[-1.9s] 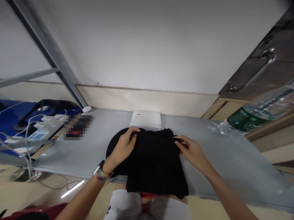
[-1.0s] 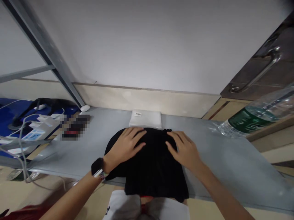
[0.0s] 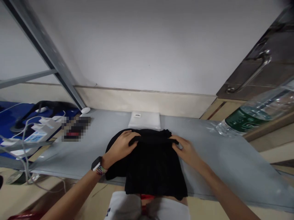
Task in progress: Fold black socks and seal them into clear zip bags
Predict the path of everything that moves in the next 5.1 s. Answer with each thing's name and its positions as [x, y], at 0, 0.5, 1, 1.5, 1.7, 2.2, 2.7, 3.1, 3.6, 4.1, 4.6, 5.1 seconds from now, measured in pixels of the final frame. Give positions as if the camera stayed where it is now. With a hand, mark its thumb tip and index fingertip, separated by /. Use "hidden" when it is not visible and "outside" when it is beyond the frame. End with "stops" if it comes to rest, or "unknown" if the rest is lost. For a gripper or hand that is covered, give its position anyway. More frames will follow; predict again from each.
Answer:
black sock: [154, 145] [155, 140] [154, 147] [158, 149] [157, 150] [140, 156] [132, 154] [134, 153] [134, 154] [134, 155] [138, 145] [139, 138]
left hand: [136, 140]/[141, 137] [138, 128]/[140, 127] [144, 143]/[146, 133] [162, 164]/[159, 143] [157, 163]/[154, 143] [147, 170]/[146, 157] [127, 160]/[128, 151] [133, 144]/[130, 144] [135, 142]/[131, 146] [137, 140]/[132, 147] [134, 138]/[133, 138] [135, 131]/[133, 123]
right hand: [173, 142]/[168, 139] [174, 130]/[171, 127] [167, 141]/[167, 135] [165, 146]/[170, 146] [158, 141]/[163, 142] [136, 146]/[139, 142] [134, 147]/[134, 143] [145, 144]/[140, 142] [139, 157]/[134, 144] [139, 158]/[131, 148] [148, 129]/[145, 127] [149, 122]/[146, 124]

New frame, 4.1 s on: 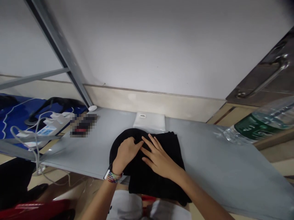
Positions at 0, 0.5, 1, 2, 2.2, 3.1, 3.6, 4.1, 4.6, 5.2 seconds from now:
black sock: [139, 154] [143, 145] [145, 138] [141, 129] [141, 129] [142, 130] [142, 130] [144, 133] stops
clear zip bag: [150, 122] [150, 122] [150, 122] [153, 119] [153, 119] [153, 119] [153, 117] stops
left hand: [142, 140]/[137, 146] [140, 138]/[138, 137] [141, 130]/[139, 123] [139, 122]/[141, 119] [139, 123]/[141, 119] [139, 123]/[141, 119] [140, 123]/[141, 118] [143, 127]/[148, 120] [140, 125]/[144, 119] [143, 125]/[144, 122]
right hand: [144, 158]/[136, 148] [153, 129]/[150, 127] [154, 123]/[152, 124] [156, 126]/[151, 126] [156, 127]/[152, 127] [157, 126]/[153, 128] [159, 125]/[151, 121] [159, 128]/[147, 119] [154, 126]/[148, 122] [153, 126]/[148, 125]

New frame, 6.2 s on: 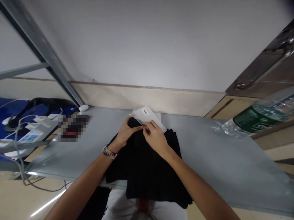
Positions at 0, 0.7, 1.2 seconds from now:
clear zip bag: [147, 117] [147, 116] [142, 112]
right hand: [145, 127]/[140, 124] [144, 128]/[141, 125] [149, 126]/[149, 124]

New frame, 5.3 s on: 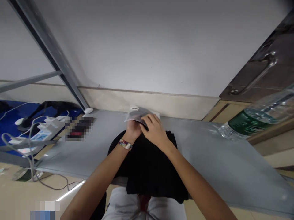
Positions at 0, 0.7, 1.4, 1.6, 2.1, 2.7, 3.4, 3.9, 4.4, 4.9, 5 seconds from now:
black sock: [141, 119] [148, 122] [148, 124] [147, 125] [147, 123] [145, 120] [149, 118] [149, 119] [147, 118] [168, 120] [173, 120]
clear zip bag: [142, 116] [146, 119] [148, 123] [147, 123] [147, 121] [146, 119] [150, 121] [149, 122] [148, 120] [168, 120] [174, 120]
left hand: [139, 113]/[140, 111] [149, 122]/[148, 119] [140, 124]/[145, 123] [138, 124]/[143, 122] [142, 130]/[148, 124] [154, 130]/[154, 130] [139, 120]/[140, 122] [135, 119]/[137, 120] [136, 117]/[134, 118] [140, 124]/[142, 119] [141, 127]/[143, 123]
right hand: [143, 123]/[140, 120] [153, 125]/[150, 119] [157, 126]/[155, 123] [156, 130]/[155, 125] [157, 128]/[155, 131] [156, 127]/[154, 131] [165, 123]/[164, 125] [165, 123]/[164, 125] [163, 123]/[161, 125] [184, 120]/[185, 121] [189, 122]/[190, 122]

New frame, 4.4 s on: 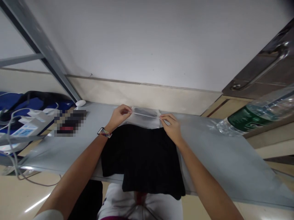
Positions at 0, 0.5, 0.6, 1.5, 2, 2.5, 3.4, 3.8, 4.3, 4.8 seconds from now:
black sock: [145, 112] [167, 115] [172, 115] [182, 120] stops
clear zip bag: [146, 116] [168, 115] [173, 115] [183, 121] stops
black sock: [152, 159] [152, 159] [152, 159] [152, 159] [152, 159] [152, 159] [145, 155] [143, 155] [142, 155] [140, 160]
left hand: [133, 112]/[131, 113] [137, 119]/[139, 113] [138, 123]/[140, 118] [137, 124]/[139, 120] [137, 123]/[139, 117] [123, 136]/[117, 130] [145, 129]/[145, 126] [143, 129]/[144, 129] [143, 125]/[142, 128] [146, 132]/[146, 130]
right hand: [161, 118]/[159, 121] [184, 115]/[185, 116] [189, 117]/[190, 117] [171, 121]/[171, 115] [171, 120]/[172, 114] [158, 140]/[155, 138] [142, 128]/[143, 120] [142, 144]/[145, 138] [145, 153]/[149, 144] [145, 159]/[150, 141]

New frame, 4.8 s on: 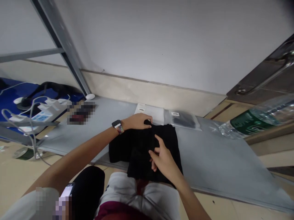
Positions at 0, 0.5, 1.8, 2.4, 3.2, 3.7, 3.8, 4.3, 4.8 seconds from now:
black sock: [144, 151] [151, 154] [156, 157] [156, 140] [153, 139] [153, 139] [153, 139] [147, 137] [150, 128]
left hand: [151, 126]/[151, 125] [145, 166]/[153, 147] [138, 144]/[138, 146] [141, 121]/[141, 124] [139, 127]/[135, 126] [141, 125]/[135, 128] [141, 124]/[135, 128] [143, 126]/[141, 119] [149, 122]/[148, 117]
right hand: [149, 150]/[154, 135] [162, 171]/[158, 165] [181, 164]/[176, 161] [173, 128]/[171, 126] [170, 132]/[168, 132] [171, 133]/[167, 132] [170, 133]/[167, 131] [155, 140]/[155, 135] [151, 138]/[153, 138]

